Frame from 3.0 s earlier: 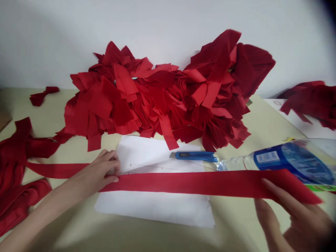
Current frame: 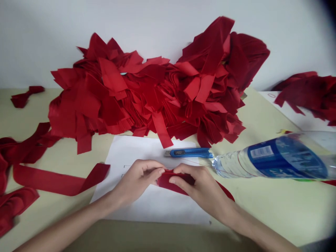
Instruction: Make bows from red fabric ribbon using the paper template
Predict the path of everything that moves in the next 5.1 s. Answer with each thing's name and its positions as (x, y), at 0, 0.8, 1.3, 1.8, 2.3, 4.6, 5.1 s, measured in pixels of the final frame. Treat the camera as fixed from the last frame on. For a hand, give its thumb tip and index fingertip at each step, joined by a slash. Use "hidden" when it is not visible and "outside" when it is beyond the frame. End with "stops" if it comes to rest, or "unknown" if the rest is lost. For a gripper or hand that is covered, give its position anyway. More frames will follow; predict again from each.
red ribbon strip for bow: (177, 183) (181, 177) (156, 169) (156, 167) (159, 172) (154, 175) (154, 176)
left hand: (165, 168)/(170, 175) (166, 175)/(172, 182) (125, 163)/(132, 161) (114, 160)/(115, 161) (119, 165)/(122, 165) unknown
right hand: (171, 176)/(171, 180) (168, 170)/(171, 178) (186, 176)/(195, 182) (197, 168)/(199, 166) (201, 168)/(205, 176) (219, 178)/(235, 176) (220, 180)/(235, 176)

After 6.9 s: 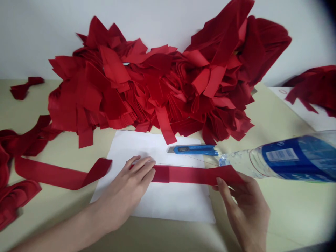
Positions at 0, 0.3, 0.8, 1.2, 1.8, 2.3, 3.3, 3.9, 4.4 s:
red ribbon strip for bow: (176, 174) (175, 175) (173, 174) (172, 173) (172, 173) (162, 172) stops
left hand: (139, 184)/(155, 173) (157, 197)/(156, 179) (157, 203)/(151, 176) (156, 201)/(153, 175) (156, 200)/(153, 174) (154, 198)/(154, 173) stops
right hand: (217, 179)/(227, 173) (216, 178)/(226, 173) (217, 178)/(227, 173) (217, 178)/(226, 172) (219, 179)/(223, 177) (192, 191)/(181, 181) (169, 185)/(161, 177) (193, 184)/(188, 178) (193, 184)/(188, 178)

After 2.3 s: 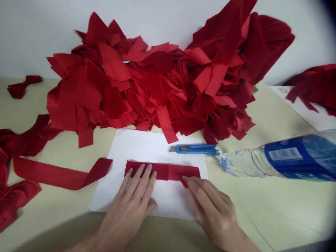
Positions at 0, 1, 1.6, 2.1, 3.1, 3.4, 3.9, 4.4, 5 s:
left hand: (155, 198)/(155, 173) (155, 195)/(156, 175) (155, 197)/(156, 173) (155, 197)/(157, 174) (152, 192)/(155, 173) (154, 170)/(158, 169) (155, 162)/(156, 165) (154, 166)/(156, 170) (156, 167)/(162, 171)
right hand: (193, 190)/(183, 180) (171, 185)/(162, 177) (194, 183)/(190, 177) (194, 183)/(189, 177) (166, 180)/(162, 182) (166, 180)/(161, 180) (164, 180)/(161, 180) (167, 169)/(163, 166) (167, 170)/(166, 171)

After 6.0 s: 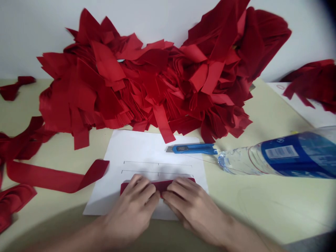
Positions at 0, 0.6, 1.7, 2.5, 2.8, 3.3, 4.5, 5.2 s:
red ribbon strip for bow: (161, 186) (159, 182) (159, 180) (160, 177) (160, 178) (161, 177) (158, 178) (158, 176)
left hand: (153, 196)/(160, 201) (148, 190)/(159, 190) (154, 181)/(153, 190) (149, 173)/(146, 180) (151, 173)/(147, 174) (148, 179)/(149, 187) (149, 182)/(147, 191) (152, 180)/(151, 184)
right hand: (168, 199)/(167, 204) (165, 189)/(165, 193) (166, 178)/(161, 184) (167, 171)/(168, 178) (166, 170)/(169, 176) (166, 174)/(169, 178) (165, 181)/(162, 180) (163, 181)/(161, 179)

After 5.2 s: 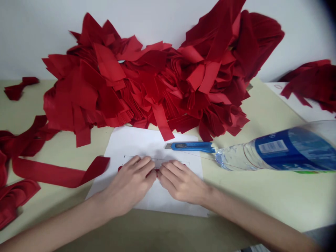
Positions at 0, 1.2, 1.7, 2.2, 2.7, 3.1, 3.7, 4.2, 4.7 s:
red ribbon strip for bow: (157, 172) (159, 176) (157, 178) (157, 176) (157, 175) (160, 173) (160, 164) (164, 164) (160, 164)
left hand: (151, 176)/(150, 179) (151, 179)/(150, 182) (150, 183)/(149, 187) (150, 176)/(151, 179) (154, 177)/(154, 178) (154, 174)/(152, 180) (153, 165)/(153, 169) (148, 174)/(155, 171) (158, 164)/(156, 170)
right hand: (162, 177)/(160, 175) (163, 175)/(166, 180) (164, 185)/(164, 184) (160, 180)/(161, 179) (161, 177)/(160, 176) (163, 177)/(162, 172) (196, 158)/(190, 155) (183, 174)/(179, 169) (172, 172)/(170, 164)

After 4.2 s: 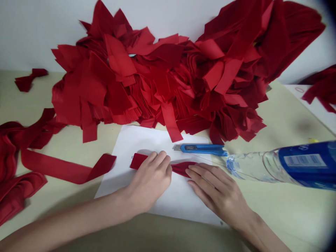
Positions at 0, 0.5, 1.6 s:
left hand: (155, 177)/(162, 174) (165, 167)/(163, 173) (164, 167)/(163, 172)
right hand: (192, 180)/(188, 174) (181, 177)/(179, 169) (170, 168)/(170, 171)

